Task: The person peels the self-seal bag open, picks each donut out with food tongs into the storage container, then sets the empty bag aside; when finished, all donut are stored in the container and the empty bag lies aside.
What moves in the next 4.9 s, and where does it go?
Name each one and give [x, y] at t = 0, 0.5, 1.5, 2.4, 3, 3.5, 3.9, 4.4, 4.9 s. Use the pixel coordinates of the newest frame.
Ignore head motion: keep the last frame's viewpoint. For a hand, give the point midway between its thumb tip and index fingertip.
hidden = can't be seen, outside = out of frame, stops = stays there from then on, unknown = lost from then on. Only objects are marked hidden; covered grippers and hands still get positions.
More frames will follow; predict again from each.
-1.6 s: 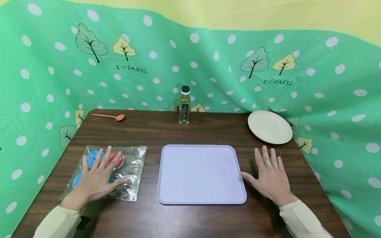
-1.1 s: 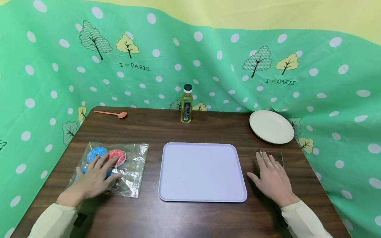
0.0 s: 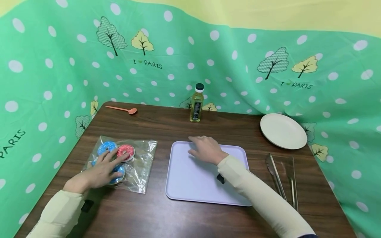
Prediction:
right hand: [194, 145] [172, 140] [158, 144] [159, 145] [160, 150] [159, 154] [157, 159] [156, 164] [158, 168]

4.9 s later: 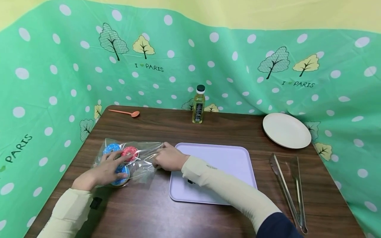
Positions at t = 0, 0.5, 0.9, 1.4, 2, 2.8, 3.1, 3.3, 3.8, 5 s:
metal food tongs: [291, 188] [291, 188] [291, 188] [291, 188] [291, 188] [291, 188] [291, 188] [291, 188] [292, 188] [270, 168]
left hand: [136, 167] [136, 167] [136, 167] [136, 168] [138, 161] [134, 165] [136, 165] [136, 166] [133, 160] [128, 157]
right hand: [161, 170] [156, 177] [161, 177] [166, 177] [196, 181] [264, 183] [287, 187] [291, 190] [300, 195] [282, 179]

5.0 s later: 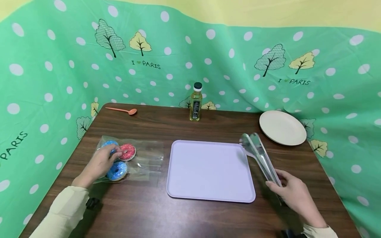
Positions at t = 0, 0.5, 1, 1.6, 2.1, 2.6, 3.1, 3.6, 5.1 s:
metal food tongs: [263, 162] [211, 164] [188, 162] [175, 160] [167, 158] [156, 156] [149, 156] [147, 154] [174, 159]
red frosted donut: [127, 152] [127, 152] [127, 152] [127, 152] [127, 152] [127, 152] [127, 152] [125, 151] [144, 157]
right hand: [277, 175] [228, 177] [206, 174] [194, 167] [184, 165] [175, 163] [170, 160] [168, 158] [189, 164]

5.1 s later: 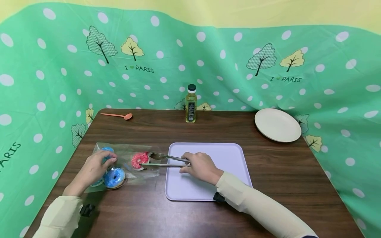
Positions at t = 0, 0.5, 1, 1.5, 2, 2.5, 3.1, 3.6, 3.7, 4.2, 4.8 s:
metal food tongs: [167, 161] [176, 161] [188, 159] [204, 159] [215, 161] [222, 160] [224, 161] [225, 160] [225, 160] [217, 155] [192, 158]
red frosted donut: [140, 161] [149, 161] [158, 157] [173, 154] [184, 153] [194, 151] stops
right hand: [186, 166] [196, 167] [207, 168] [223, 169] [233, 171] [242, 170] [244, 170] [243, 170] [243, 169] [235, 164] [212, 166]

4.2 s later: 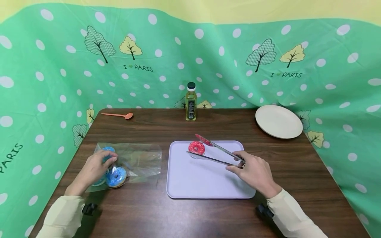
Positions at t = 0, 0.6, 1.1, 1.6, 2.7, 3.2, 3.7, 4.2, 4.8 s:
metal food tongs: [217, 153] [192, 156] [181, 160] [166, 164] [152, 165] [147, 170] [145, 171] [142, 169] [142, 170]
right hand: [236, 162] [212, 164] [201, 166] [184, 168] [172, 167] [170, 170] [167, 168] [162, 167] [163, 167]

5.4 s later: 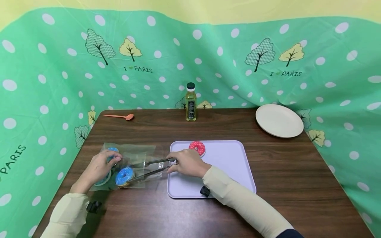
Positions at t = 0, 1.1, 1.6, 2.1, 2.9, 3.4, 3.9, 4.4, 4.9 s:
metal food tongs: [152, 168] [158, 167] [166, 165] [176, 160] [193, 156] [209, 153] [226, 153] [239, 154] [244, 157]
blue frosted donut: [124, 177] [132, 173] [139, 168] [149, 162] [166, 155] [181, 147] [197, 144] [210, 142] [218, 147]
right hand: [172, 166] [177, 167] [184, 165] [195, 162] [213, 161] [229, 159] [246, 161] [258, 162] [265, 166]

